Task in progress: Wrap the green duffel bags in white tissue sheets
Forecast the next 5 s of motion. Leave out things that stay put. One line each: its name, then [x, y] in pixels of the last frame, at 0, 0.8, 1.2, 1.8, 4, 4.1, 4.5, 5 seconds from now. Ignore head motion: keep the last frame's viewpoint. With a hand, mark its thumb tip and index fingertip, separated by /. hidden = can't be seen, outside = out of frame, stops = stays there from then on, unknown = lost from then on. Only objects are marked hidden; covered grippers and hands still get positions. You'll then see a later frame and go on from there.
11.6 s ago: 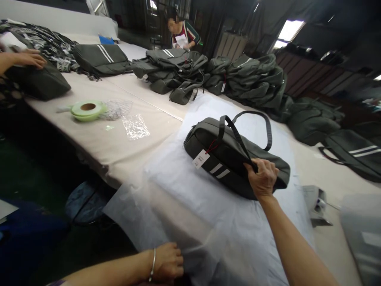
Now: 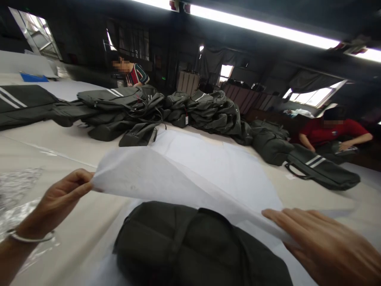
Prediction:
white tissue sheet: [185, 183] [204, 238] [191, 254] [198, 257] outside outside outside outside
left hand: [92, 182]/[92, 186] [77, 217]/[87, 216] [49, 263]/[57, 267] [189, 282]/[208, 240] outside outside outside unknown

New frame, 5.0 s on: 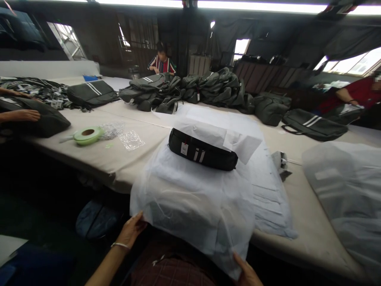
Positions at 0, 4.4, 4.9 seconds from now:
green duffel bag with white stripes: [202, 152] hidden [200, 132]
white tissue sheet: [196, 199] hidden [198, 142]
left hand: [143, 212]/[142, 212] [171, 119]/[168, 104] [178, 116]/[174, 117]

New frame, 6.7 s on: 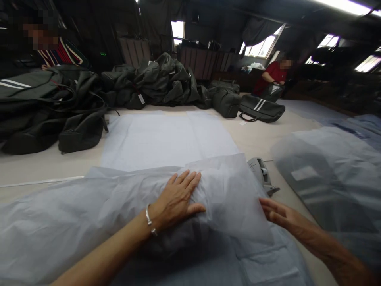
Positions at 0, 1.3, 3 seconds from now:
white tissue sheet: [140, 214] [151, 209] [154, 208]
left hand: [206, 208]/[201, 176] [197, 194]/[197, 180] [221, 195]/[205, 178]
right hand: [265, 204]/[254, 197] [233, 170]/[236, 176] unknown

